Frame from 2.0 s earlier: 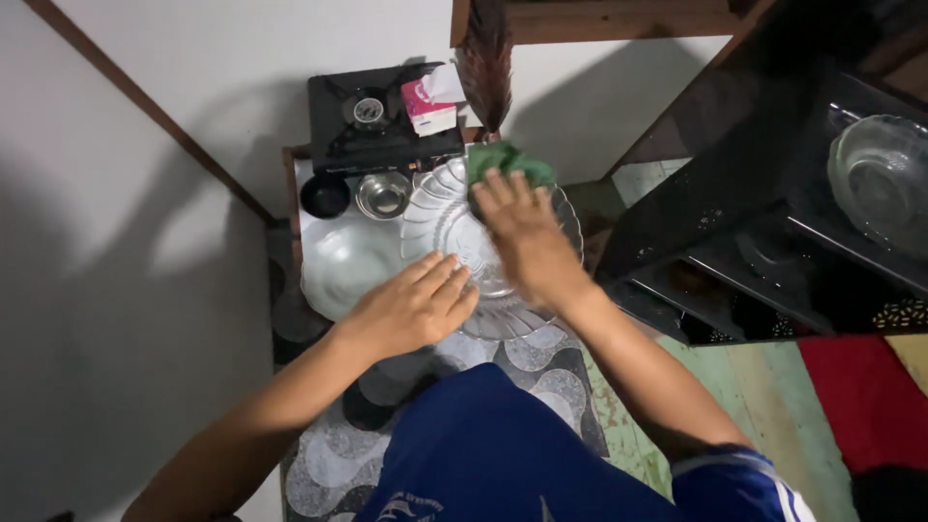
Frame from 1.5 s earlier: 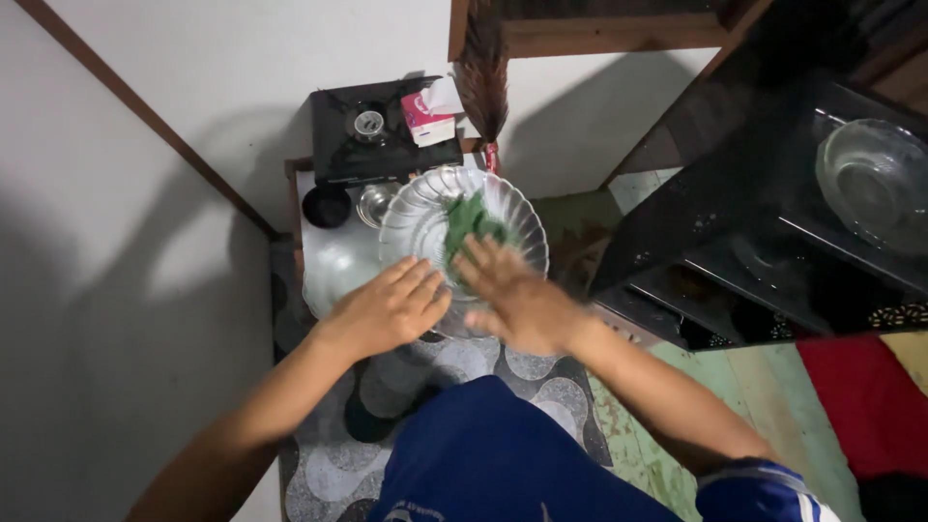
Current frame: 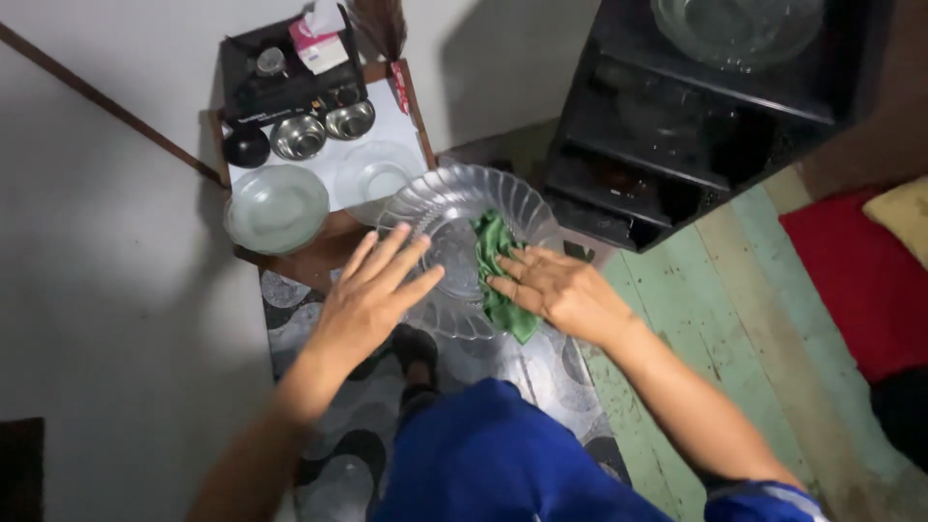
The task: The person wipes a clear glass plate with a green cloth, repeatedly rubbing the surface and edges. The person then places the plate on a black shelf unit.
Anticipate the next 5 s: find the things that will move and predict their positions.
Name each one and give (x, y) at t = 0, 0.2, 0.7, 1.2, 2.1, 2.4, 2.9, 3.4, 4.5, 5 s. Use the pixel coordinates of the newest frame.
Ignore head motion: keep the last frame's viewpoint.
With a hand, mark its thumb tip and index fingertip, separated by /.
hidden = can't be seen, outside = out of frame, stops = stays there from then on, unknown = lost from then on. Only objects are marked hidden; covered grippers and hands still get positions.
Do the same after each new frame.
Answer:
clear fluted glass plate: (467, 252) (477, 240) (463, 251) (463, 300) (407, 357) (396, 349) (396, 357) (396, 380) (587, 460) (557, 461)
green cloth: (503, 276) (506, 273) (469, 261) (408, 289) (419, 314) (391, 392) (420, 383) (404, 349) (599, 468) (552, 458)
left hand: (418, 287)/(443, 268) (431, 320)/(377, 232) (410, 292)/(404, 249) (397, 329)/(432, 315) (343, 400)/(364, 336) (335, 399)/(355, 339) (333, 406)/(346, 349) (324, 418)/(347, 358) (525, 479)/(533, 420) (491, 503)/(496, 430)
right hand: (505, 292)/(489, 283) (508, 287)/(492, 274) (477, 349)/(458, 253) (445, 398)/(392, 296) (410, 402)/(411, 300) (407, 509)/(379, 392) (410, 476)/(413, 372) (405, 424)/(402, 335) (600, 426)/(611, 407) (598, 462)/(621, 411)

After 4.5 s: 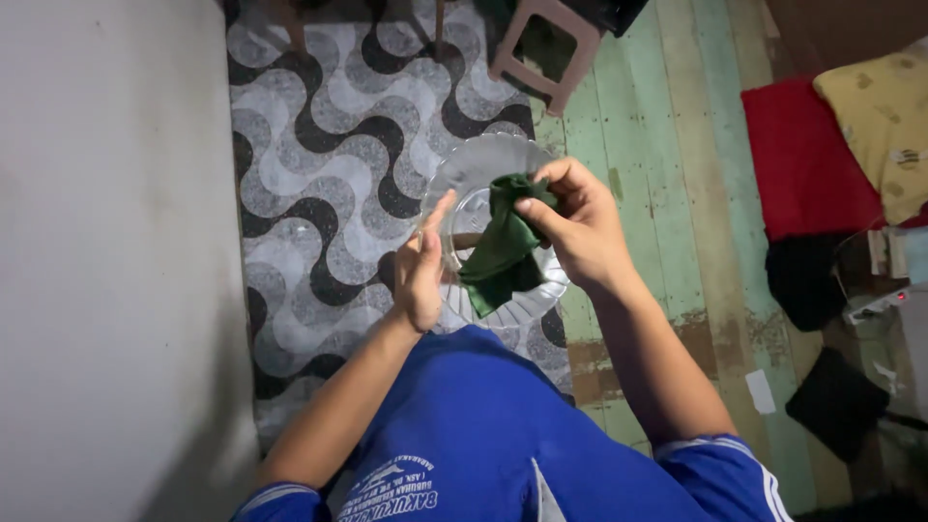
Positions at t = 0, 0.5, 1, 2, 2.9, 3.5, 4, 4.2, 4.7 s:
clear fluted glass plate: (496, 232) (465, 223) (490, 248) (472, 221) (438, 175) (409, 124) (330, 53) (364, 80) (328, 43)
green cloth: (506, 242) (461, 228) (498, 189) (442, 244) (427, 107) (372, 58) (294, 69) outside (288, 45)
left hand: (429, 234)/(449, 195) (387, 244)/(408, 192) (417, 247)/(439, 201) (411, 237)/(424, 184) (351, 176)/(379, 134) (327, 109)/(375, 123) (232, 49)/(277, 18) (265, 64)/(305, 40) (234, 31)/(292, 21)
right hand: (516, 201)/(532, 184) (507, 237)/(541, 185) (443, 284)/(465, 186) (453, 369)/(430, 255) (397, 217)/(406, 107) (354, 174)/(359, 66) (306, 209)/(290, 98) (309, 110)/outside (295, 188)/(282, 81)

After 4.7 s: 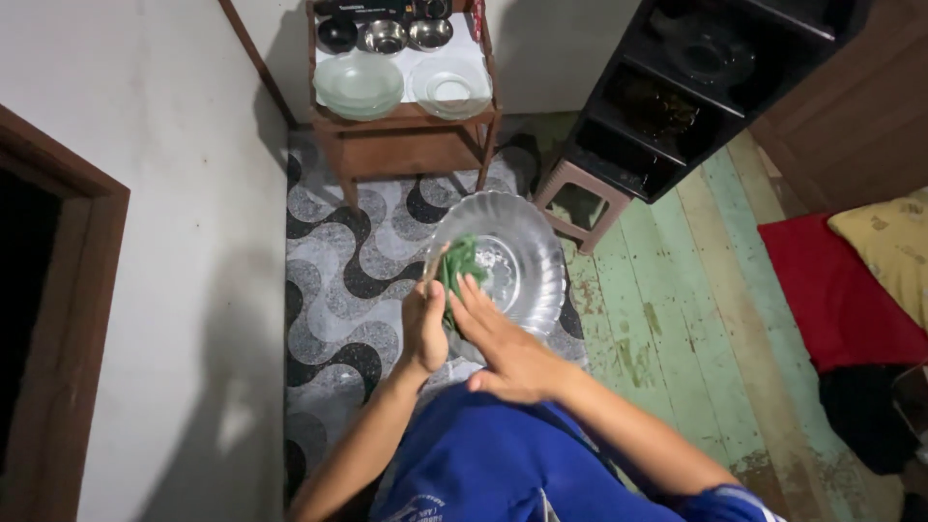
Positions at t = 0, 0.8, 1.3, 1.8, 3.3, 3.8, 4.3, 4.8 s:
clear fluted glass plate: (494, 276) (497, 302) (468, 282) (463, 287) (617, 480) (612, 404) (629, 423) (630, 415)
green cloth: (460, 276) (454, 268) (436, 292) (489, 274) (690, 464) (602, 422) (655, 400) (632, 407)
left hand: (430, 275)/(460, 255) (434, 291)/(463, 293) (404, 296)/(418, 260) (396, 306)/(408, 265) (576, 506)/(562, 502) (556, 383)/(576, 403) (590, 403)/(583, 431) (572, 400)/(605, 414)
right hand: (466, 398)/(445, 297) (441, 377)/(439, 275) (449, 427)/(428, 320) (475, 385)/(476, 292) (681, 506)/(692, 454) (607, 515)/(577, 460) (645, 461)/(619, 407) (607, 487)/(591, 430)

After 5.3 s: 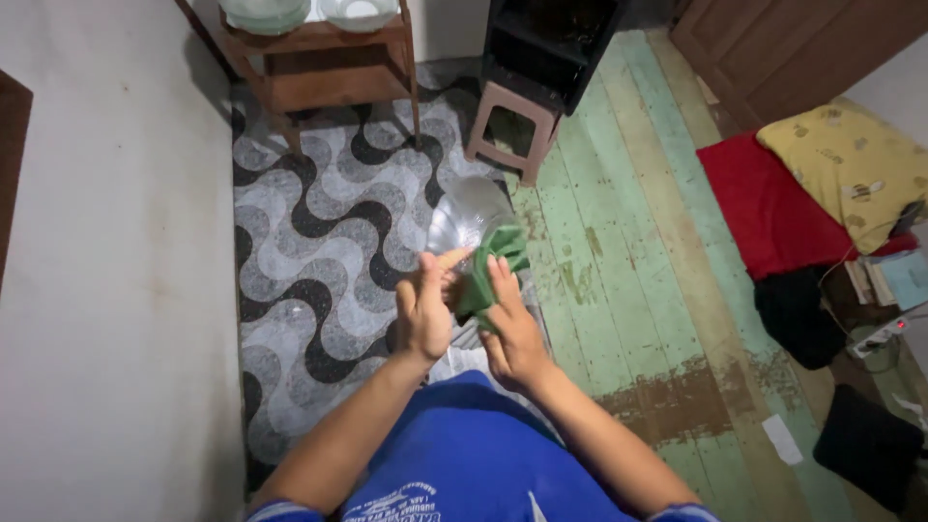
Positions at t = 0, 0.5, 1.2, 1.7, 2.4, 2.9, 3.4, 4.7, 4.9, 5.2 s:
clear fluted glass plate: (476, 265) (462, 258) (467, 273) (459, 273) (473, 284) (477, 278) (468, 281) (343, 150) (335, 139) (319, 130)
green cloth: (489, 271) (500, 237) (475, 279) (470, 283) (477, 295) (480, 296) (493, 280) (389, 139) (367, 155) (337, 89)
left hand: (433, 252)/(476, 247) (395, 255)/(452, 246) (423, 261)/(468, 255) (405, 267)/(457, 267) (416, 275)/(475, 267) (429, 278)/(484, 281) (413, 284)/(469, 282) (283, 156)/(350, 155) (282, 158)/(329, 153) (267, 136)/(337, 144)
right hand: (479, 328)/(469, 286) (507, 308)/(483, 248) (482, 322)/(474, 276) (474, 323)/(471, 282) (480, 320)/(476, 290) (481, 325)/(483, 285) (498, 298)/(502, 248) (396, 163)/(388, 125) (359, 207)/(351, 164) (347, 127)/(340, 89)

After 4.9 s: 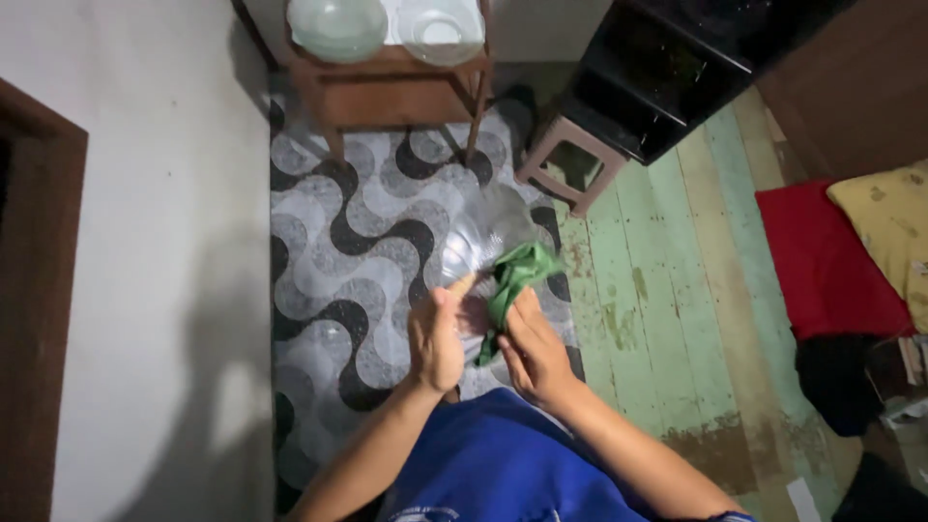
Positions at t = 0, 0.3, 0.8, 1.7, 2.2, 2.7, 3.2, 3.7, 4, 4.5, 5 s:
clear fluted glass plate: (489, 271) (487, 276) (474, 260) (479, 276) (467, 279) (482, 284) (486, 294) (483, 284) (470, 261) (484, 243) (517, 213)
green cloth: (515, 287) (503, 220) (490, 246) (505, 284) (512, 277) (518, 280) (482, 282) (478, 262) (495, 213) (487, 217) (505, 203)
left hand: (435, 293)/(473, 277) (439, 287)/(493, 282) (407, 251)/(452, 255) (482, 279)/(471, 268) (468, 280)/(457, 262) (458, 274)/(466, 267) (412, 282)/(438, 304) (417, 274)/(455, 289) (399, 263)/(468, 255) (418, 246)/(469, 245) (458, 215)/(494, 236)
right hand: (495, 340)/(498, 298) (511, 270)/(502, 215) (456, 333)/(479, 264) (521, 264)/(529, 263) (536, 290)/(536, 245) (558, 281)/(537, 273) (497, 253)/(507, 251) (464, 331)/(454, 262) (510, 267)/(495, 212) (507, 253)/(486, 190) (518, 234)/(490, 174)

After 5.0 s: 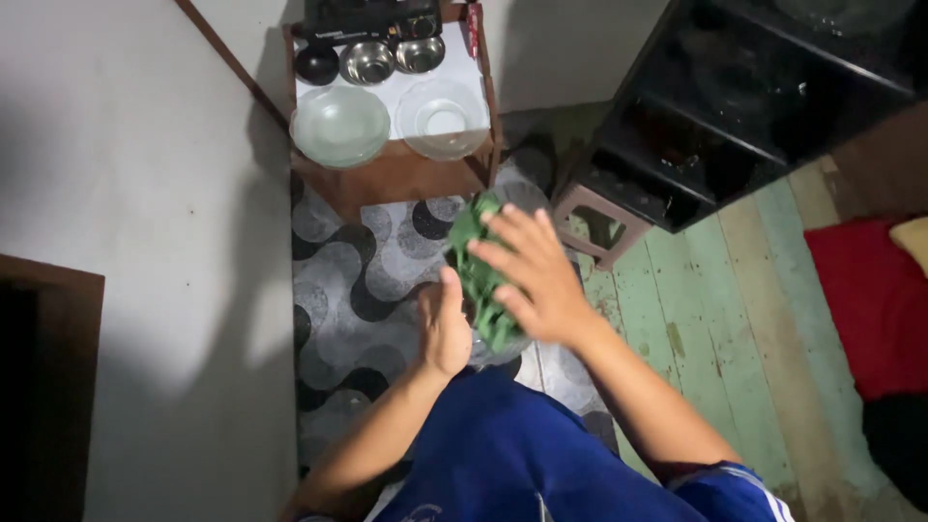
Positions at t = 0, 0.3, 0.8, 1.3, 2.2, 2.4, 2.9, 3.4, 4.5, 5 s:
clear fluted glass plate: (500, 276) (507, 238) (525, 208) (506, 159) (415, 59) (407, 58) (416, 62) (408, 62) (434, 85) (457, 117)
green cloth: (483, 270) (520, 228) (549, 200) (558, 144) (416, 73) (442, 56) (401, 43) (410, 73) (413, 98) (446, 78)
left hand: (442, 282)/(481, 297) (454, 245)/(498, 267) (529, 230)/(529, 208) (492, 206)/(507, 200) (390, 109)/(396, 100) (386, 107)/(392, 97) (392, 114)/(400, 105) (385, 117)/(390, 107) (368, 88)/(382, 52) (375, 99)/(407, 77)
right hand: (496, 300)/(469, 243) (539, 264)/(528, 222) (541, 210)/(542, 181) (566, 111)/(554, 122) (409, 133)/(395, 87) (438, 114)/(435, 58) (399, 104)/(392, 34) (429, 166)/(399, 92) (414, 170)/(387, 101) (420, 152)/(429, 72)

